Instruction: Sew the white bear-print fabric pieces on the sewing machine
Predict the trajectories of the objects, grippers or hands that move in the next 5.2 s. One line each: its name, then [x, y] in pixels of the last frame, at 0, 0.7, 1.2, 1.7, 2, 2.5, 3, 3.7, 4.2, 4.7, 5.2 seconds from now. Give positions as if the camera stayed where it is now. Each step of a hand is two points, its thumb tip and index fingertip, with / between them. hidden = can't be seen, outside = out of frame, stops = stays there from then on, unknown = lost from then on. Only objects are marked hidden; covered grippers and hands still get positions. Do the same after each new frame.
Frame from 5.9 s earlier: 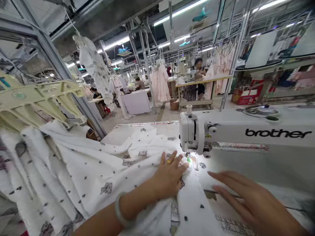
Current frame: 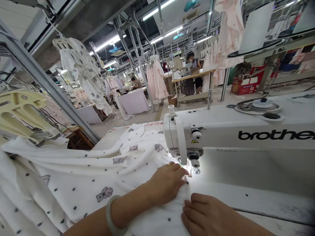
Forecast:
large white bear-print fabric panel: [121, 174] [124, 171] [125, 169] [128, 171] [128, 168] [130, 167] [130, 168] [130, 165] stops
left hand: [181, 180]/[187, 179] [175, 170]/[176, 172] [176, 177]/[180, 178] [191, 197]/[184, 179] [173, 179]/[172, 185] [180, 186]/[176, 178] [174, 183]/[179, 186] [178, 187]/[185, 184] [177, 176]/[181, 177] [179, 175]/[180, 173] [177, 177]/[180, 179]
right hand: [190, 220]/[183, 224] [187, 192]/[183, 202] [187, 185]/[182, 194] [188, 177]/[183, 179] [188, 176]/[185, 182] [190, 184]/[187, 192] [192, 193]/[190, 201] [192, 181]/[187, 183] [190, 177]/[186, 176] [189, 181]/[188, 189] [189, 177]/[187, 179]

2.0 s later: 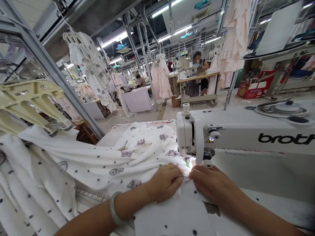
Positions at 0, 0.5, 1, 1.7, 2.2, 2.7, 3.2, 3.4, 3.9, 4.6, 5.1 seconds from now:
large white bear-print fabric panel: [135, 164] [137, 163] [137, 163] [137, 161] [138, 160] [136, 159] [138, 159] [137, 159] [138, 160] [137, 156] [138, 156]
left hand: [181, 177]/[180, 183] [187, 185]/[184, 177] [181, 182]/[187, 184] [185, 186]/[193, 183] [183, 175]/[188, 177] [186, 174]/[187, 172] [183, 176]/[187, 178] [182, 177]/[187, 178] [186, 188]/[190, 191] [183, 181]/[188, 179] [188, 184]/[189, 186]
right hand: [197, 176]/[193, 181] [198, 184]/[195, 191] [200, 192]/[198, 201] [201, 181]/[195, 183] [199, 177]/[193, 176] [197, 180]/[196, 188] [198, 177]/[194, 178] [198, 183]/[193, 186] [199, 213]/[200, 226] [198, 216]/[189, 207] [197, 219]/[185, 208]

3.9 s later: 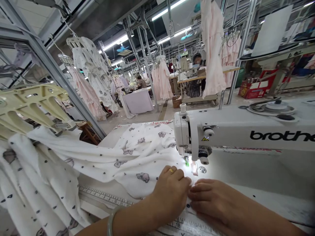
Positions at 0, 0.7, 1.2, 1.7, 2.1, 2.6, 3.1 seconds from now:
large white bear-print fabric panel: [138, 159] [137, 155] [138, 155] [138, 155] [138, 156] [138, 154] [136, 153]
left hand: [184, 185]/[188, 188] [182, 179]/[187, 178] [187, 182]/[188, 184] [180, 179]/[186, 178] [186, 183]/[188, 186] [185, 182]/[186, 183] [178, 174]/[186, 167]
right hand: [196, 208]/[197, 222] [195, 212]/[187, 203] [195, 214]/[183, 204] [197, 185]/[195, 189] [195, 187]/[198, 194] [195, 186]/[194, 190] [195, 181]/[189, 173]

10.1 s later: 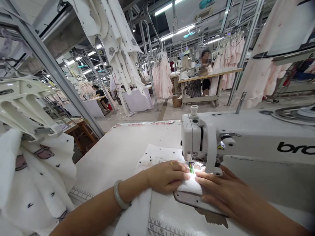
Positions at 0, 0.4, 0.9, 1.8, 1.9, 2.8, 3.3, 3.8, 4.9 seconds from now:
curved white dotted fabric strip: [154, 168] [155, 168] [152, 167] [150, 164] [150, 164] [131, 148] [127, 151] stops
ruffled white bear-print fabric piece: hidden hidden hidden hidden hidden [157, 209] [166, 216] [169, 215] [168, 209]
left hand: [181, 183]/[191, 183] [181, 182]/[192, 183] [183, 177]/[193, 179] [182, 169]/[191, 172] [182, 169]/[190, 172] [161, 149]/[161, 142] [192, 194]/[187, 182] [187, 198]/[193, 189] [182, 184]/[190, 177]
right hand: [203, 197]/[194, 184] [205, 195]/[195, 181] [208, 182]/[207, 179] [203, 191]/[195, 177] [204, 190]/[196, 178] [206, 187]/[198, 177] [206, 204]/[199, 198] [205, 204]/[192, 190] [205, 194]/[197, 192]

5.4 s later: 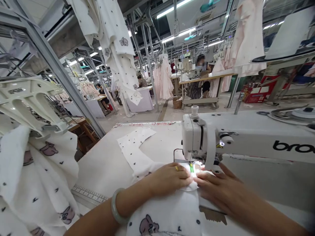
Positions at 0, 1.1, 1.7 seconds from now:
curved white dotted fabric strip: [131, 147] [131, 147] [124, 144]
ruffled white bear-print fabric piece: [168, 203] [168, 190] [166, 186]
left hand: [186, 183]/[191, 182] [182, 173]/[189, 169] [145, 149]/[144, 146]

